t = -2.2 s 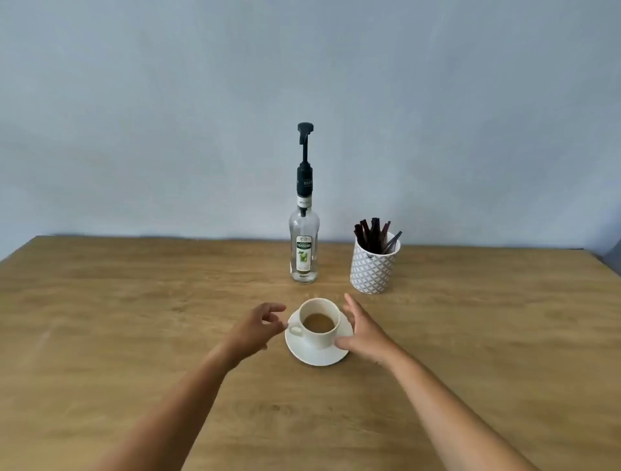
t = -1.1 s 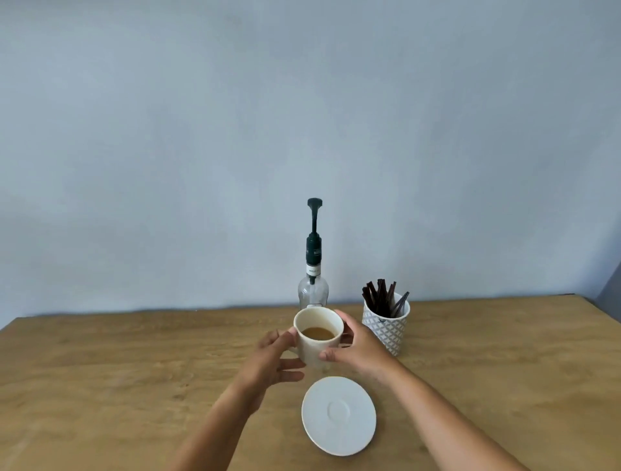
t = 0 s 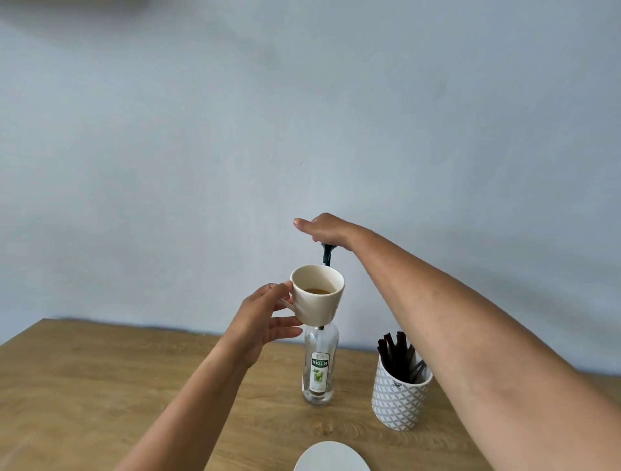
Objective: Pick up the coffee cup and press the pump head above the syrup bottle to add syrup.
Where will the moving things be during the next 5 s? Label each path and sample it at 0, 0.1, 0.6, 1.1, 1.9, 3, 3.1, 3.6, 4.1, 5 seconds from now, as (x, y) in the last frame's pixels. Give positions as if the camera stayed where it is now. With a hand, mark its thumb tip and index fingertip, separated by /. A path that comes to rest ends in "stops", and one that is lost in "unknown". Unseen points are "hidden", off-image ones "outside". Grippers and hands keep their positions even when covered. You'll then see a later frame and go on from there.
dark green syrup pump head: (328, 247) (328, 248) (330, 257) (330, 263) (331, 257) stops
left hand: (291, 285)/(294, 299) (291, 283)/(293, 297) (295, 281)/(298, 295) (299, 284)/(302, 298) stops
right hand: (294, 219)/(313, 241) (293, 220)/(310, 239) (308, 239)/(313, 245) (305, 246)/(311, 252) (308, 242)/(310, 248) (302, 243)/(311, 250) (300, 241)/(310, 247) (304, 244)/(309, 250) (298, 240)/(310, 246) (299, 243)/(312, 248)

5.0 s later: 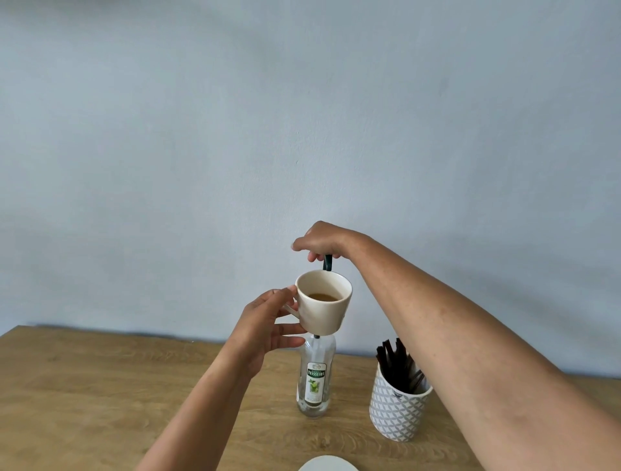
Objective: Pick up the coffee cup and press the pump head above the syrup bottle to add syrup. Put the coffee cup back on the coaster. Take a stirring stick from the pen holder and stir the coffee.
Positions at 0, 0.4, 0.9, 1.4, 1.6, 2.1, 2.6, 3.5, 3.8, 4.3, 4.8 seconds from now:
white coffee cup: (323, 302) (326, 300) (328, 313) (333, 395) (334, 437) outside outside stops
left hand: (296, 288)/(300, 304) (299, 286)/(302, 301) (300, 304)/(307, 312) (303, 388)/(303, 403) (304, 430)/(301, 448) outside outside outside stops
right hand: (295, 248)/(308, 252) (302, 251)/(310, 257) (324, 233)/(321, 250) (370, 369)/(351, 383) (365, 419)/(347, 431) outside outside (401, 374)/(395, 370) (389, 369)/(384, 368) (390, 371)/(390, 375) (416, 343)/(415, 346)

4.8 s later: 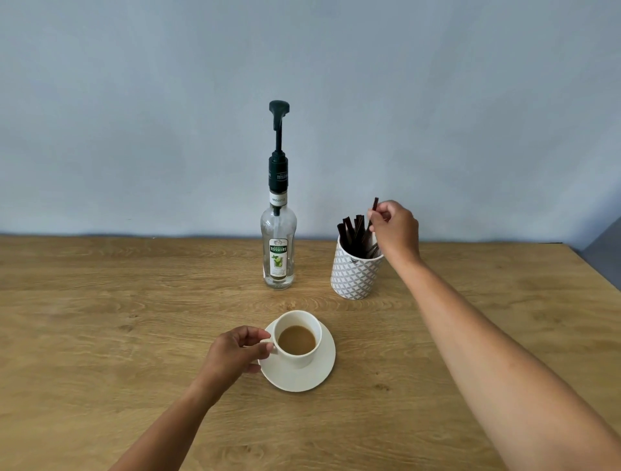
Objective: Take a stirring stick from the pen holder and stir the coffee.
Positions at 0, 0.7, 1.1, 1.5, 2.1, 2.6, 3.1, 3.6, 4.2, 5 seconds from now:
dark brown stirring stick: (370, 224) (323, 318) (302, 333) (311, 339) (306, 341) (305, 339) (304, 338) (305, 338) (307, 334) (314, 338)
right hand: (373, 212)/(372, 215) (327, 309)/(332, 304) (304, 327)/(302, 322) (313, 336)/(309, 331) (309, 339)/(302, 335) (310, 337)/(301, 334) (307, 336)/(298, 332) (309, 336)/(300, 332) (310, 334)/(302, 329) (318, 339)/(308, 333)

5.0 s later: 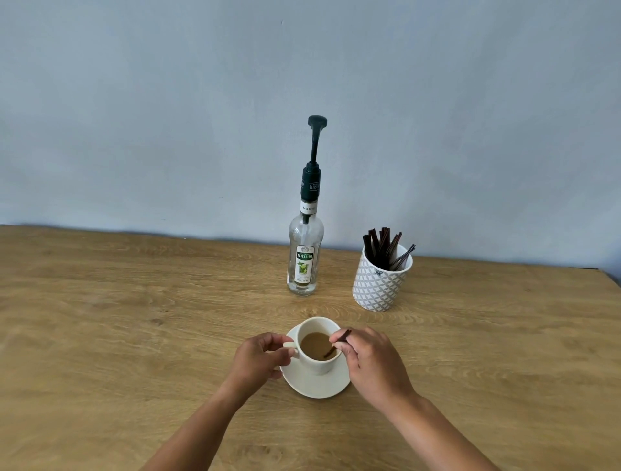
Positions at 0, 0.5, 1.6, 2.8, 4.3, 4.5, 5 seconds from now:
dark brown stirring stick: (337, 345) (338, 338) (333, 337) (326, 335) (318, 341) (332, 334) (331, 336)
right hand: (341, 347)/(332, 340) (340, 335)/(333, 330) (336, 331)/(329, 330) (327, 333)/(318, 329) (321, 331)/(314, 328) (331, 330)/(324, 328) (331, 331)/(323, 329)

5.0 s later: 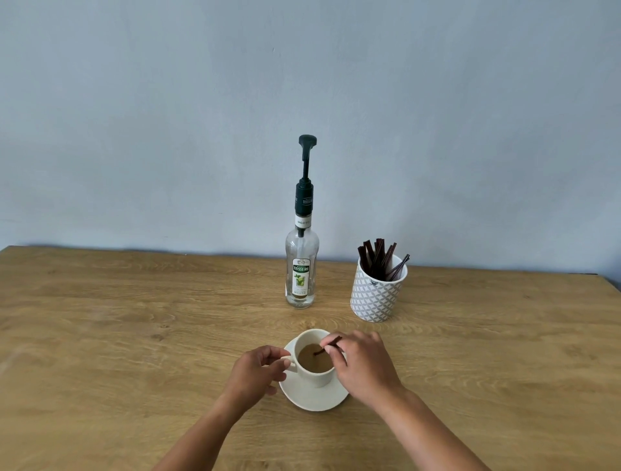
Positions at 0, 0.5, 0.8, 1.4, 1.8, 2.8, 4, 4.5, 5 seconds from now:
dark brown stirring stick: (327, 347) (325, 348) (327, 353) (331, 358) (333, 350) (325, 352) (329, 356) (327, 357) (327, 361)
right hand: (327, 342)/(319, 340) (325, 346)/(316, 343) (325, 349)/(318, 347) (332, 354)/(324, 351) (334, 347)/(325, 345) (325, 351)/(317, 348) (329, 353)/(320, 351) (328, 355)/(317, 352) (327, 359)/(316, 357)

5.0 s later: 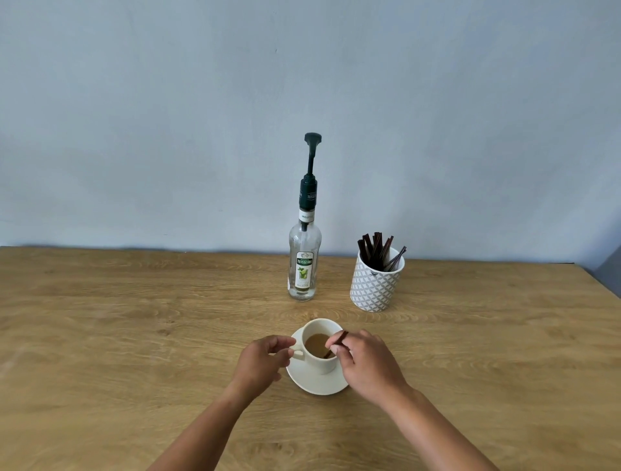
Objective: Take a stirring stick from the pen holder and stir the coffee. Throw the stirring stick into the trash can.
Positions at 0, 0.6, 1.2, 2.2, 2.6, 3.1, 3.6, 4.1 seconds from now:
dark brown stirring stick: (335, 346) (334, 348) (336, 349) (337, 350) (333, 348) (341, 347) (359, 350) (440, 384)
left hand: (290, 351)/(295, 344) (296, 352)/(296, 346) (292, 355)/(294, 342) (280, 389)/(267, 359) (279, 394)/(268, 360) (277, 395)/(268, 363) (300, 419)/(299, 384) (371, 451)/(369, 418)
right hand: (334, 344)/(324, 343) (332, 349)/(323, 348) (339, 349)/(329, 346) (338, 350)/(329, 348) (336, 348)/(327, 347) (347, 348)/(338, 342) (362, 353)/(354, 343) (453, 393)/(443, 378)

